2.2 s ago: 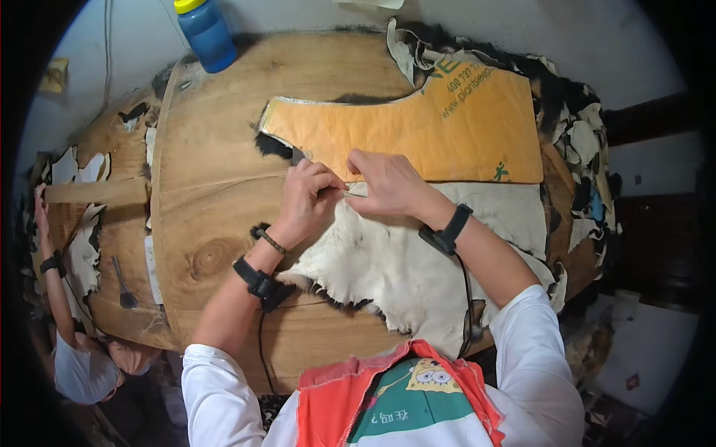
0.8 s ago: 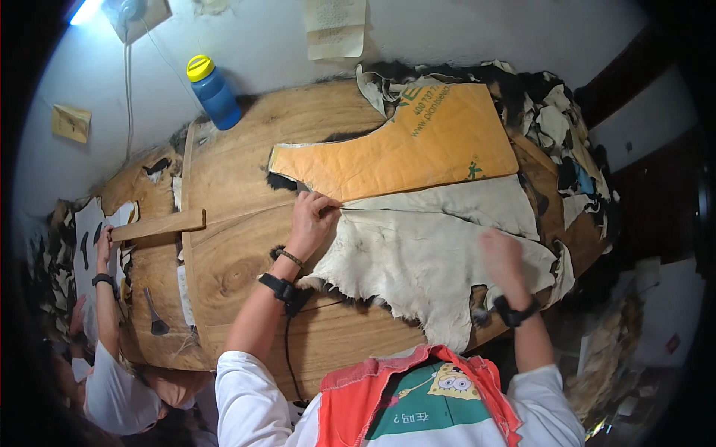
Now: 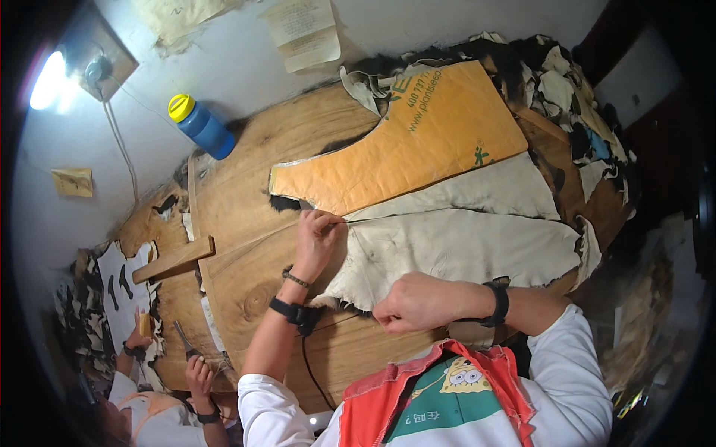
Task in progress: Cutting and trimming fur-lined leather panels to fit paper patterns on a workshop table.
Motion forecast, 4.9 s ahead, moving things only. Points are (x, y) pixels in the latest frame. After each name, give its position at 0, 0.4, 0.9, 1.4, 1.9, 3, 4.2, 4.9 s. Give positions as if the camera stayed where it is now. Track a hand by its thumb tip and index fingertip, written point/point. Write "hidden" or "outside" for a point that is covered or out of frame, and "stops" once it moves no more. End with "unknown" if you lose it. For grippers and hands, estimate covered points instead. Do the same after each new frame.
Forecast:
ragged white fur-lined leather panel: (436, 253) (440, 262) (439, 255) (442, 254) (442, 252) (451, 263) (482, 264) (482, 258)
sewing needle with pale thread: hidden (368, 229) (351, 254) (351, 238) (354, 231) hidden hidden (557, 192)
left hand: (340, 229)/(339, 223) (356, 230)/(362, 230) (343, 221)/(341, 218) (342, 221)/(337, 215) (350, 233)/(350, 222) (352, 265)/(349, 227) (486, 257)/(482, 224) (510, 226)/(513, 213)
right hand: (388, 322)/(389, 314) (370, 235)/(378, 238) (373, 300)/(379, 295) (363, 259)/(369, 259) (368, 235)/(369, 239) (494, 258)/(503, 255) (542, 233)/(547, 242) (543, 206)/(543, 200)

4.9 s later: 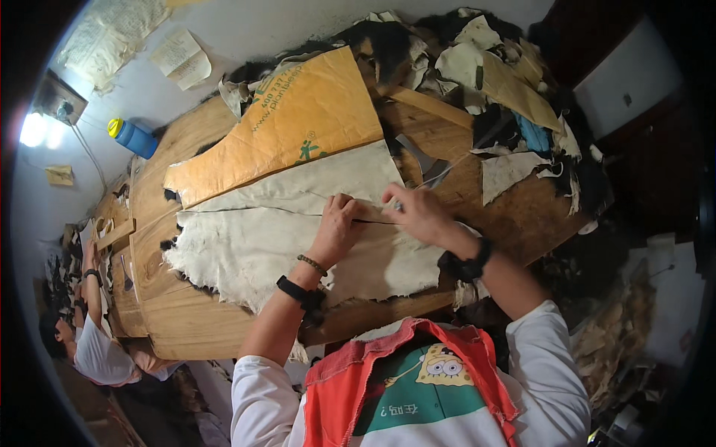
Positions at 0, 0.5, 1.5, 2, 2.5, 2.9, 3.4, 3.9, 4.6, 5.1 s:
ragged white fur-lined leather panel: (302, 255) (296, 252) (299, 255) (296, 253) (302, 256) (315, 250) (377, 242) (329, 255) (291, 252) (293, 251)
sewing needle with pale thread: (420, 188) (412, 185) (410, 186) (403, 191) (510, 261) hidden hidden hidden hidden (379, 232)
left hand: (360, 224)/(363, 211) (357, 217)/(359, 210) (364, 223)/(364, 217) (363, 219)/(362, 215) (363, 222)/(365, 213) (360, 220)/(363, 215) (363, 219)/(367, 224) (350, 210)/(358, 210) (365, 231)/(366, 225) (368, 218)/(364, 218)
right hand: (392, 205)/(397, 197) (383, 223)/(388, 218) (376, 217)/(375, 196) (374, 223)/(374, 220) (521, 250)/(521, 250) (437, 254)/(440, 258) (369, 206)/(381, 202) (352, 253)/(358, 254) (368, 254)/(368, 254) (382, 248)/(386, 249)

